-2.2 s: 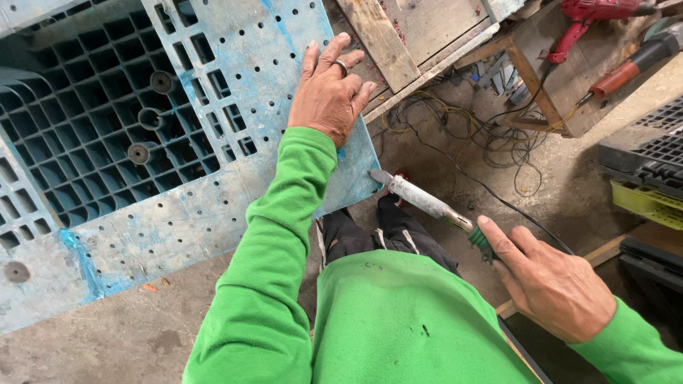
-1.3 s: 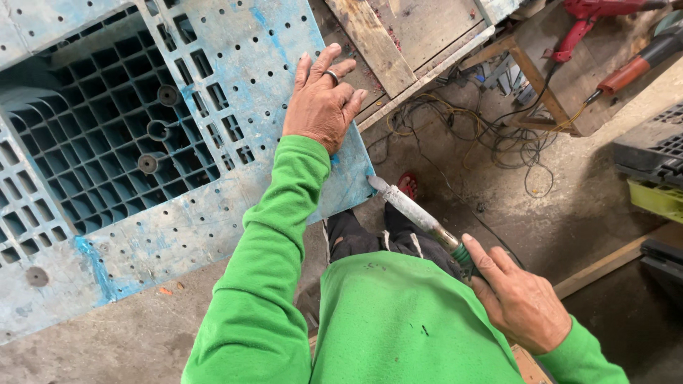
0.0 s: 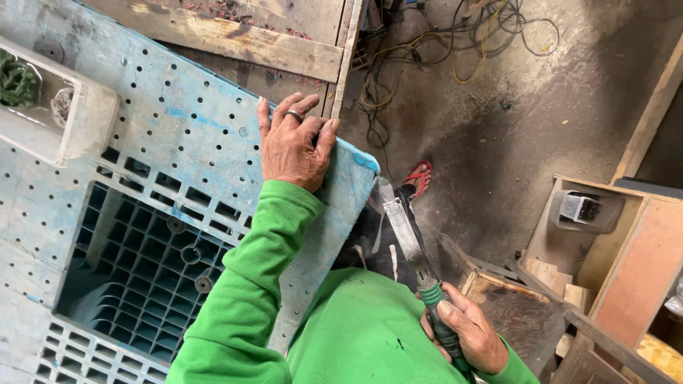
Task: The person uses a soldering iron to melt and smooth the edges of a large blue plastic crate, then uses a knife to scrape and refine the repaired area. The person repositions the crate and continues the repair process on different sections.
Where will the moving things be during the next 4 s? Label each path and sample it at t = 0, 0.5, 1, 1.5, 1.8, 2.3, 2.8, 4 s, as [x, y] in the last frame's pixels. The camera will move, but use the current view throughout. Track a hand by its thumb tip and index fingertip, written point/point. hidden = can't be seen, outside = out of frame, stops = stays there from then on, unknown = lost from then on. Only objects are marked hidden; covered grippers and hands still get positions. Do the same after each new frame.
green-handled soldering iron: [424, 273] [420, 271] [418, 265] [412, 266] stops
left hand: [335, 124]/[327, 125] [336, 124]/[330, 124] [363, 166]/[350, 114] [362, 175]/[344, 101] [362, 176]/[342, 97] [362, 176]/[340, 97] [359, 176]/[339, 98] [348, 158]/[335, 101]
right hand: [446, 304]/[421, 296] [441, 294]/[412, 292] [441, 290]/[420, 297] [440, 289]/[415, 305] [435, 289]/[412, 304] [430, 290]/[410, 306] [438, 299]/[414, 311] [433, 291]/[416, 305]

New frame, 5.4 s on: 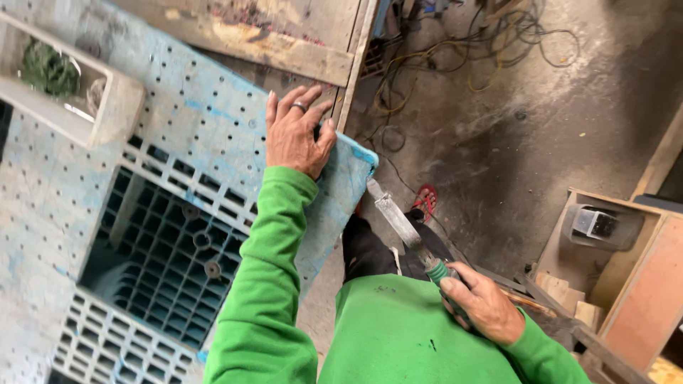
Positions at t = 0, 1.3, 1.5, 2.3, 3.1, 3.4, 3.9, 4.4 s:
green-handled soldering iron: [426, 257] [412, 246] [412, 243] [410, 231] [426, 231] [426, 230] [433, 228] [420, 232]
left hand: [328, 124]/[328, 103] [325, 109]/[325, 105] stops
right hand: [449, 285]/[438, 281] [419, 297]/[432, 245] [416, 292]/[429, 237] [412, 284]/[430, 232] [438, 283]/[446, 228] [439, 283]/[446, 226] [443, 282]/[454, 226] [427, 285]/[439, 227]

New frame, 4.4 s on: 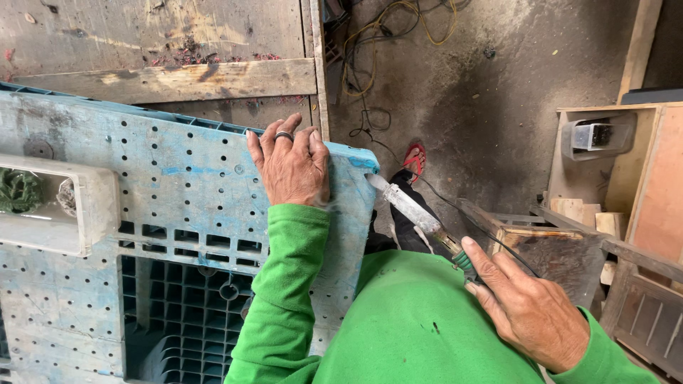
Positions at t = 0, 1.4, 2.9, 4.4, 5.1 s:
right hand: [466, 293]/[464, 233] [477, 290]/[470, 230] [465, 297]/[456, 251] [477, 298]/[471, 247] [481, 283]/[473, 225]

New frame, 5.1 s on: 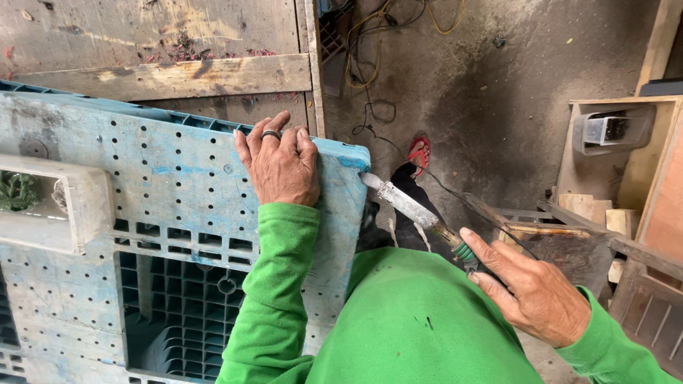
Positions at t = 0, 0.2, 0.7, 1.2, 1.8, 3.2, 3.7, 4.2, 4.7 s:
green-handled soldering iron: [447, 235] [446, 234] [449, 231] [452, 228] [455, 226] [437, 246] [436, 251] [427, 243] [422, 242]
right hand: [470, 282]/[463, 224] [467, 283]/[461, 225] [473, 280]/[465, 222] [476, 278]/[468, 218] [478, 275]/[471, 216] [461, 291]/[452, 245] [457, 294]/[453, 244] [442, 297]/[440, 238] [437, 294]/[442, 240]

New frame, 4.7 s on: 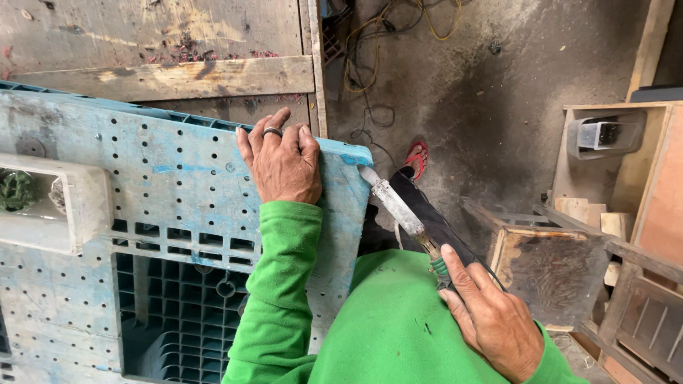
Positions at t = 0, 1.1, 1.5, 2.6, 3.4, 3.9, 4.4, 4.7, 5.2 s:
green-handled soldering iron: [427, 244] [441, 227] [440, 225] [464, 176] [470, 174] [463, 181] [463, 177] [464, 175] [463, 187]
left hand: [305, 132]/[303, 131] [305, 133]/[303, 130] [304, 131]/[301, 127] [374, 199]/[296, 191] [374, 195]/[299, 188] stops
right hand: [441, 297]/[447, 243] [457, 273]/[456, 226] [467, 270]/[461, 226] [515, 203]/[479, 169] [518, 203]/[484, 170] [505, 212]/[475, 172] [508, 206]/[477, 169] [509, 204]/[479, 168] [508, 217]/[478, 177]

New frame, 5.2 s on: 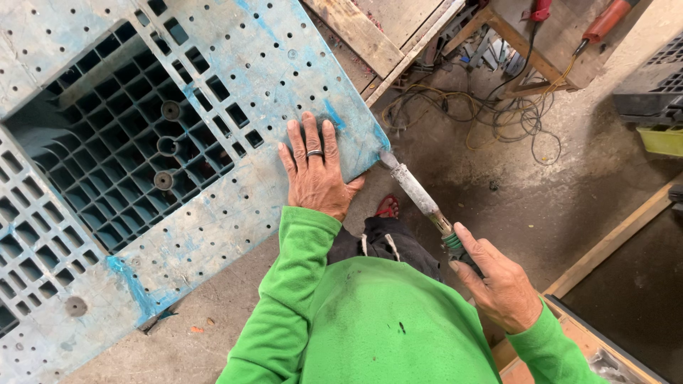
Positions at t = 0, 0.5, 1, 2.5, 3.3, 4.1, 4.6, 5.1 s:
green-handled soldering iron: [441, 223] [440, 225] [438, 223] [424, 195] [426, 205] [422, 207] [407, 217] [403, 223]
left hand: [364, 183]/[324, 121] [364, 181]/[325, 119] [362, 180]/[323, 118] [358, 81]/[362, 61] stops
right hand: [454, 267]/[459, 222] [455, 272]/[458, 225] [450, 271]/[457, 225] [427, 243]/[438, 191] [429, 254]/[442, 203] [423, 258]/[437, 205] [404, 265]/[424, 217] [398, 271]/[420, 227]

